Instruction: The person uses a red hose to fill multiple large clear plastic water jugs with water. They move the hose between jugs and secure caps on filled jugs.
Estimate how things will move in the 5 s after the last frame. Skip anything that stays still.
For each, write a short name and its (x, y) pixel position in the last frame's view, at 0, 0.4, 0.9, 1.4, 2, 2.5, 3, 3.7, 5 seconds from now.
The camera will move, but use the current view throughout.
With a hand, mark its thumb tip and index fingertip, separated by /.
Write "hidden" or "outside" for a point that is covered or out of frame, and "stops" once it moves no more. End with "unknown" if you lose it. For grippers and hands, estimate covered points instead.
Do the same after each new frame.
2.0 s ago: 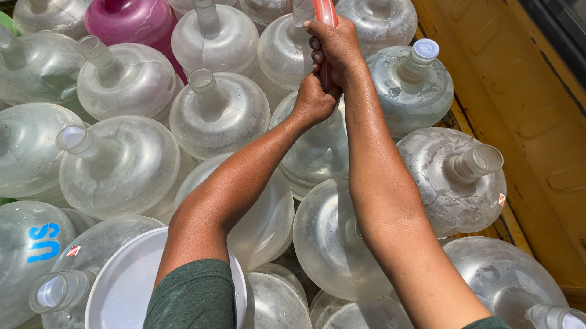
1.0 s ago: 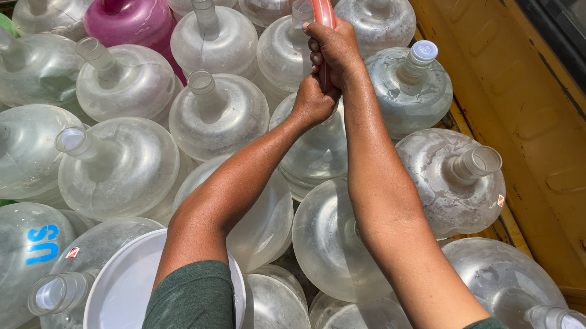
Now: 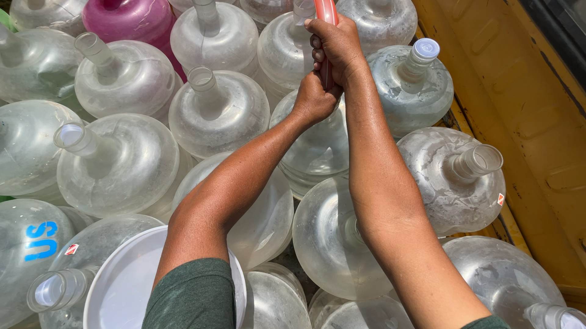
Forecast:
red hose: (326, 40) (326, 40) (326, 40) (326, 40) (329, 42) (328, 54) (329, 63) (329, 42) (330, 45)
right hand: (309, 23)/(314, 26) (308, 23)/(315, 26) (308, 23)/(315, 27) (308, 22)/(316, 27) (322, 7)/(316, 16) (313, 15)/(319, 22) (315, 10)/(322, 26) (310, 14)/(316, 18) (312, 15)/(318, 21)

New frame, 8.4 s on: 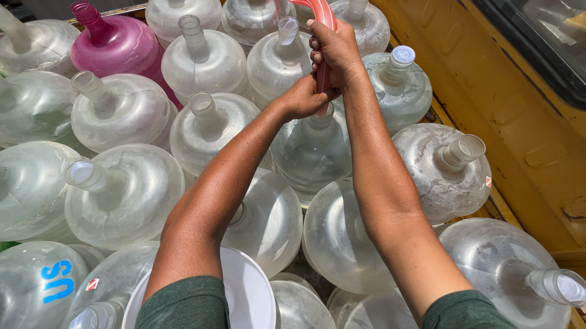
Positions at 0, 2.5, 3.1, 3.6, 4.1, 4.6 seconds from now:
red hose: (324, 58) hidden (213, 60) (218, 57) (209, 74) (200, 105)
pale blue jug cap: hidden (206, 228) (319, 100) stops
left hand: (340, 92)/(336, 90) (202, 244)/(218, 202) (328, 106)/(313, 89) (344, 100)/(329, 86) (320, 109)/(319, 80) (146, 315)/(91, 306)

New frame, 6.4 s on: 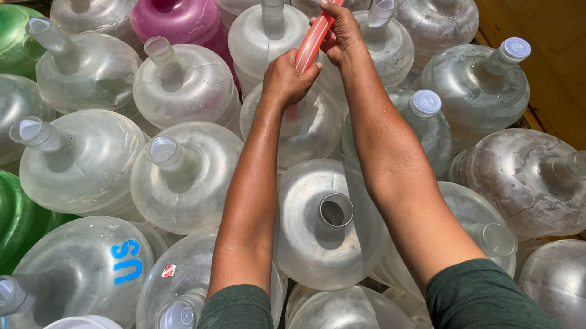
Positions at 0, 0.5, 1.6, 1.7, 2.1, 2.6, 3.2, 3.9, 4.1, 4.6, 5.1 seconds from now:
red hose: (311, 44) (272, 22) (288, 51) (293, 38) (301, 29) (299, 33) (303, 25) (305, 32) (304, 33) (306, 38) (307, 40)
left hand: (317, 70)/(304, 64) (295, 64)/(282, 59) (306, 75)/(296, 71) (309, 70)/(300, 67) (323, 74)/(311, 72) (323, 73)/(313, 76) (326, 68)/(315, 71) (327, 70)/(315, 72) (325, 71)/(313, 69) (324, 74)/(313, 74) (326, 75)/(313, 74)

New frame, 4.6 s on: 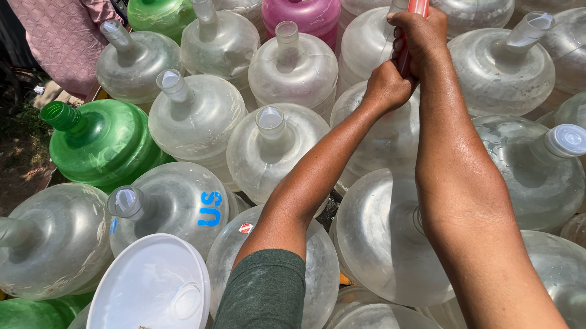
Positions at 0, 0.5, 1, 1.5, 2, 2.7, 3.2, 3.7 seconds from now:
red hose: (410, 37) (411, 39) (410, 38) (412, 32) (412, 33) (417, 43) (414, 39) (410, 52)
right hand: (392, 18)/(402, 21) (394, 18)/(403, 23) (393, 18)/(401, 22) (394, 17)/(402, 19) (394, 16)/(403, 18) (409, 3)/(416, 4) (400, 12)/(410, 13) (403, 11)/(411, 15)

